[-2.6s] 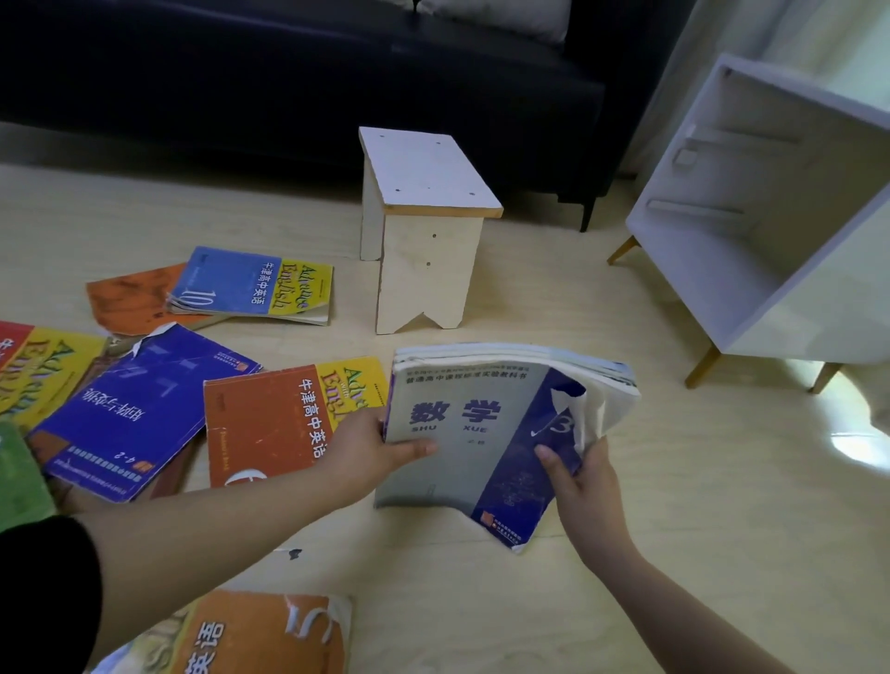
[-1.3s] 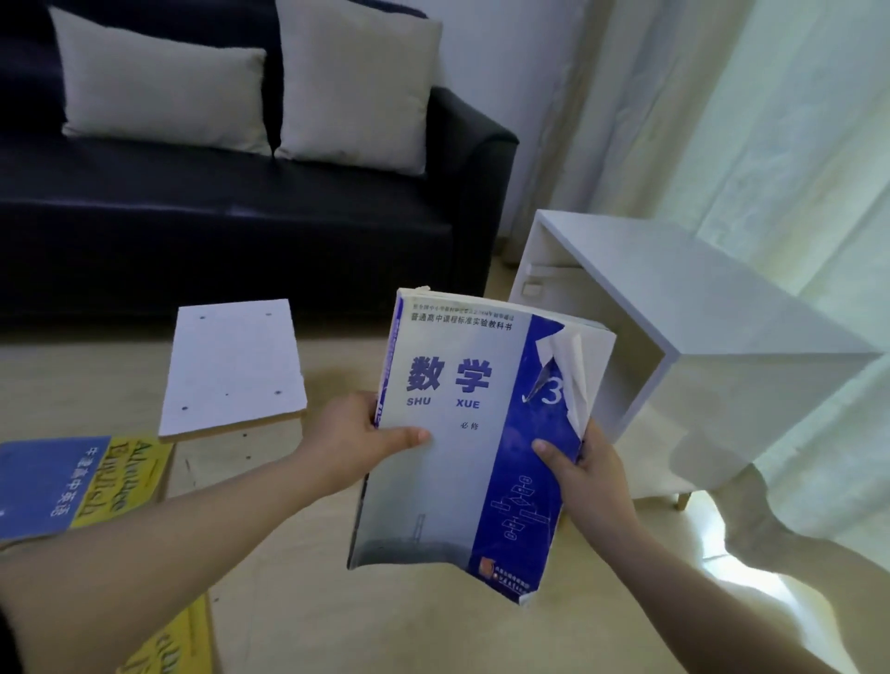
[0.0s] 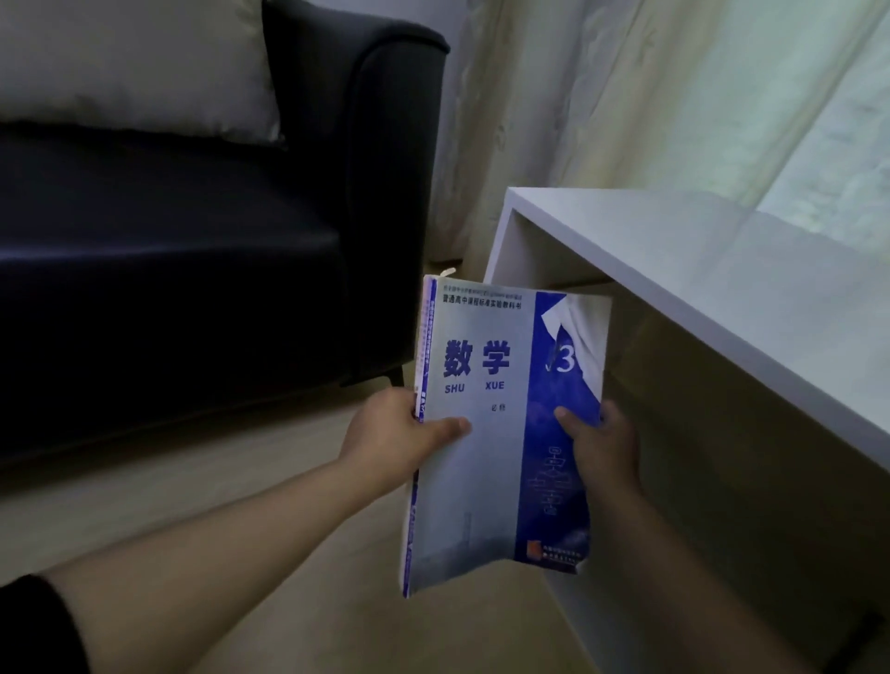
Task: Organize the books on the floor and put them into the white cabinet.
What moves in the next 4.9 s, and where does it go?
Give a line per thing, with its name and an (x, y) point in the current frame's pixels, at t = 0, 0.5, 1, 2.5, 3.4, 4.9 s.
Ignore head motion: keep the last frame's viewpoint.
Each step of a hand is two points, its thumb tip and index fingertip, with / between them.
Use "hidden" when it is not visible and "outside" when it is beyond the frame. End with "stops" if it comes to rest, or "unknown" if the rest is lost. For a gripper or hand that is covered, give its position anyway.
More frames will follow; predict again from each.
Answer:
stack of textbooks with blue and white math cover: (503, 431) (541, 399) (548, 386) (579, 344) (575, 326) (574, 330)
left hand: (466, 418)/(451, 404) (504, 408)/(495, 398) (490, 423)/(494, 397) (529, 382)/(533, 354) (517, 362)/(514, 362) (507, 379)/(495, 369)
right hand: (559, 402)/(573, 395) (590, 379)/(613, 364) (590, 393)/(618, 377) (506, 439)/(578, 397) (508, 426)/(565, 398) (517, 432)/(559, 405)

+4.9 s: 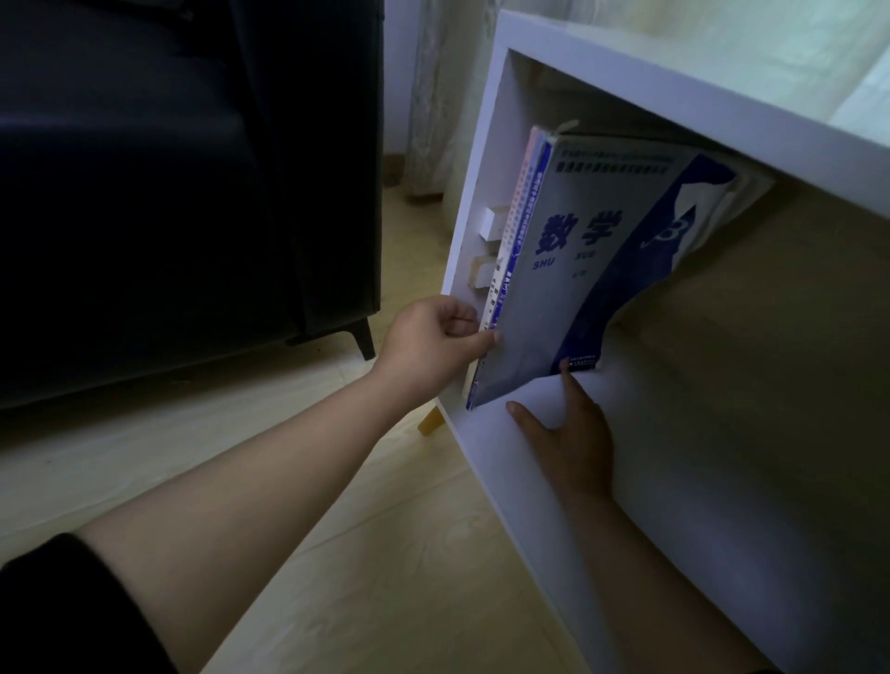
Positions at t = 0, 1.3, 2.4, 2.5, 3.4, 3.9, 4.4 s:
stack of textbooks with blue and white math cover: (591, 264) (716, 555) (716, 555) (716, 555) (716, 555) (716, 555) (687, 540)

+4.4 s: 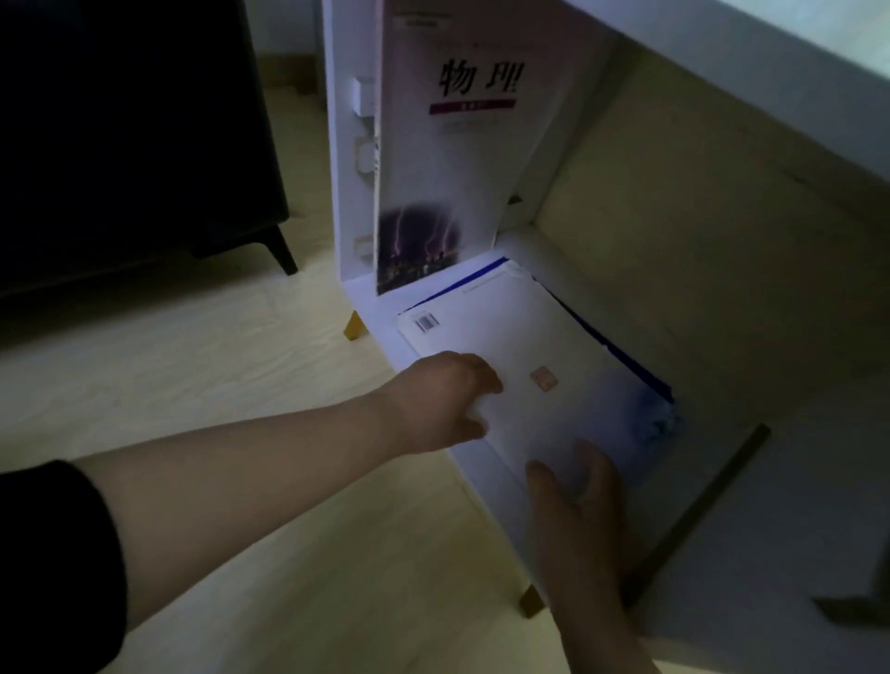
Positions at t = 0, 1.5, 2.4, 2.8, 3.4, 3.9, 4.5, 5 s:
stack of textbooks with blue and white math cover: (542, 375) (522, 308) (533, 293) (436, 292) (44, 449) (97, 421) (107, 396) (178, 383)
left hand: (488, 427)/(503, 374) (468, 371)/(466, 365) (477, 309)/(468, 300) (309, 302)/(317, 305) outside/(1, 359) (65, 390)/(50, 351) (52, 366)/(25, 332) (104, 389)/(81, 343)
right hand: (525, 462)/(572, 428) (557, 413)/(598, 373) (561, 393)/(602, 338) (452, 370)/(511, 313) (239, 333)/(272, 298) (242, 388)/(284, 324) (248, 366)/(292, 311) (295, 389)/(323, 352)

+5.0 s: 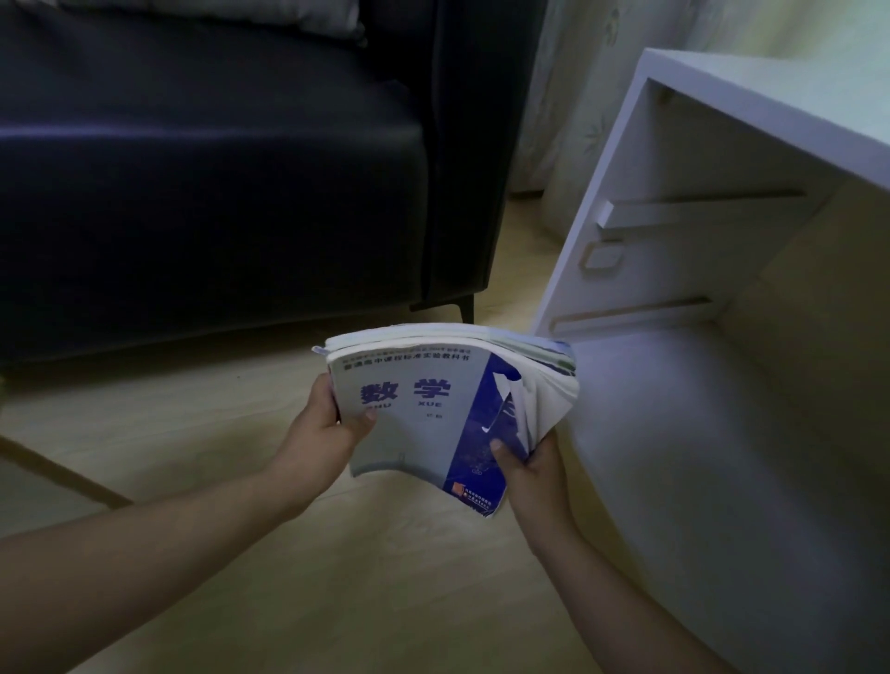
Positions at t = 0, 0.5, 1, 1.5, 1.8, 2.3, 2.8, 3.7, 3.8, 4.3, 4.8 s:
stack of textbooks with blue and white math cover: (442, 414) (441, 413) (490, 377) (662, 322) (690, 285) (674, 263) (677, 256) (688, 254) (691, 256) (701, 255) (701, 255)
left hand: (372, 404)/(362, 367) (352, 410)/(362, 395) (398, 381)/(404, 364) (582, 321)/(576, 313) (618, 284)/(614, 279) (609, 271)/(602, 269) (610, 272)/(607, 273) (630, 284)/(610, 275) (621, 286)/(601, 278) (531, 325)/(521, 302) (99, 453)/(99, 405)
right hand: (491, 437)/(513, 409) (505, 431)/(509, 419) (571, 390)/(565, 379) (743, 332)/(738, 328) (774, 299)/(769, 293) (704, 297)/(744, 302) (627, 345)/(673, 333) (646, 345)/(682, 337) (653, 343)/(684, 336) (621, 345)/(646, 308) (190, 400)/(204, 300)

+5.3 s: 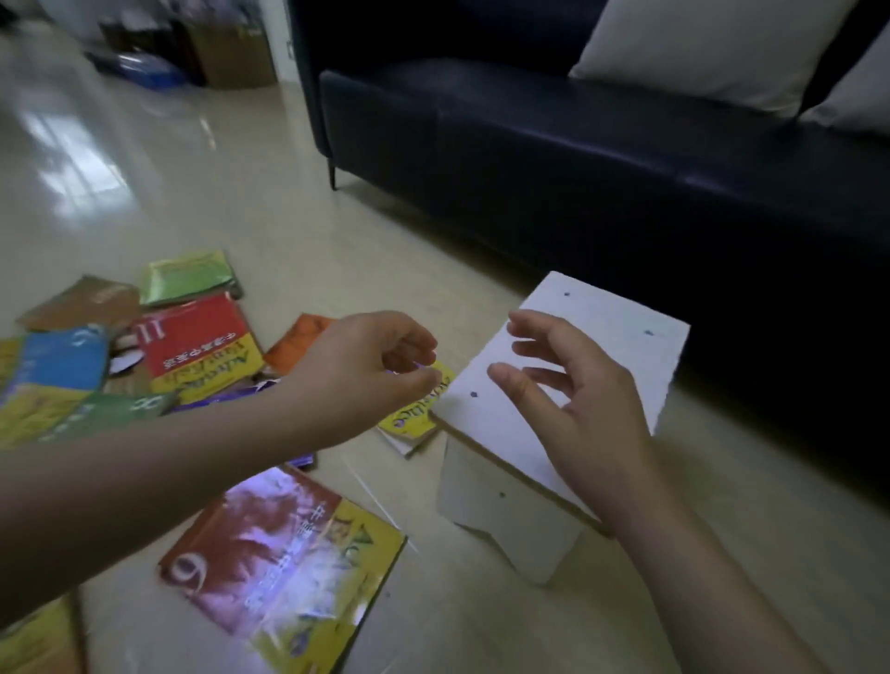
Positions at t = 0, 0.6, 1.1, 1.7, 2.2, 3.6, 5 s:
red and yellow English book 6: (282, 567) (282, 567) (274, 566) (262, 583) (272, 649) (240, 647) outside
blue and yellow English book 10: (410, 410) (410, 410) (410, 410) (410, 410) (410, 410) (220, 525) outside
left hand: (438, 372)/(439, 350) (203, 484)/(210, 467) (202, 544)/(207, 527) (185, 537)/(190, 503) (215, 612)/(205, 592) (187, 623)/(184, 636) outside/(13, 668)
right hand: (495, 361)/(507, 314) (264, 494)/(281, 454) (321, 530)/(351, 489) (324, 531)/(318, 523) (327, 480)/(336, 452) (357, 536)/(328, 523) (152, 670)/(175, 607)

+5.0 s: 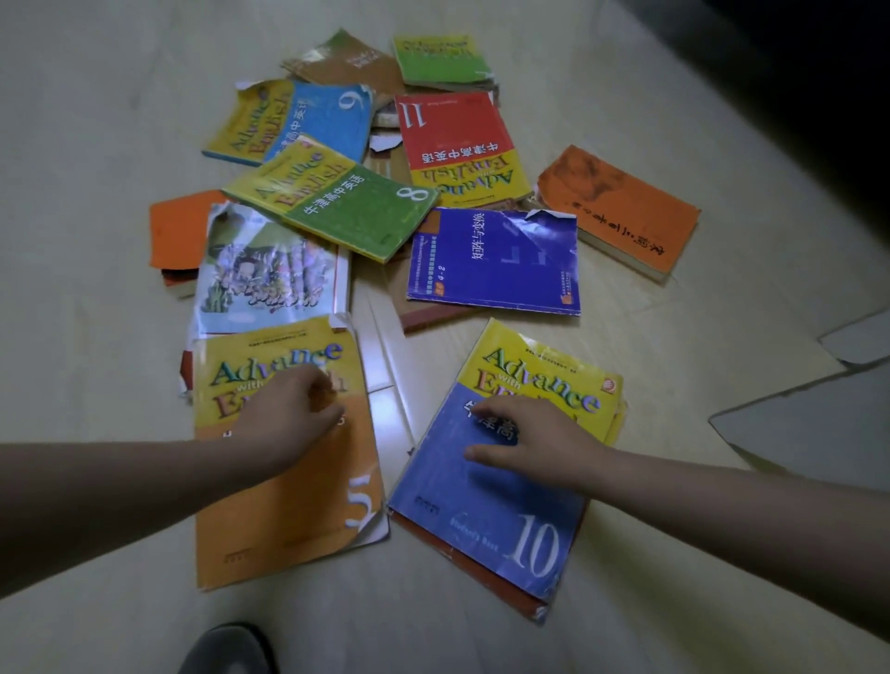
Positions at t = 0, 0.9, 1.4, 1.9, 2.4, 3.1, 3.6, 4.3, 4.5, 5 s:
red and yellow English book 6: (501, 586) (501, 586) (501, 586) (501, 586) (501, 586) (499, 609) (521, 607) hidden hidden hidden
blue and yellow English book 10: (508, 459) (508, 459) (508, 459) (508, 459) (508, 459) (535, 405) (553, 368) hidden hidden hidden
orange and yellow English book 5: (285, 452) (306, 432) (417, 372) (507, 461) (512, 455) (512, 475) (528, 460) (638, 297) (609, 334) (606, 327)
left hand: (343, 405)/(332, 389) (272, 362)/(272, 362) (400, 276)/(417, 290) (466, 392)/(464, 389) (474, 378)/(470, 362) (483, 409)/(469, 383) (512, 419)/(516, 412) (553, 302)/(564, 279) (526, 325)/(546, 302) (528, 313)/(523, 282)
right hand: (463, 450)/(465, 401) (418, 432)/(433, 412) (470, 362)/(450, 390) (572, 461)/(560, 476) (583, 482)/(576, 486) (565, 494)/(567, 492) (588, 446)/(567, 464) (703, 300)/(708, 285) (679, 347)/(688, 323) (641, 363)/(662, 333)

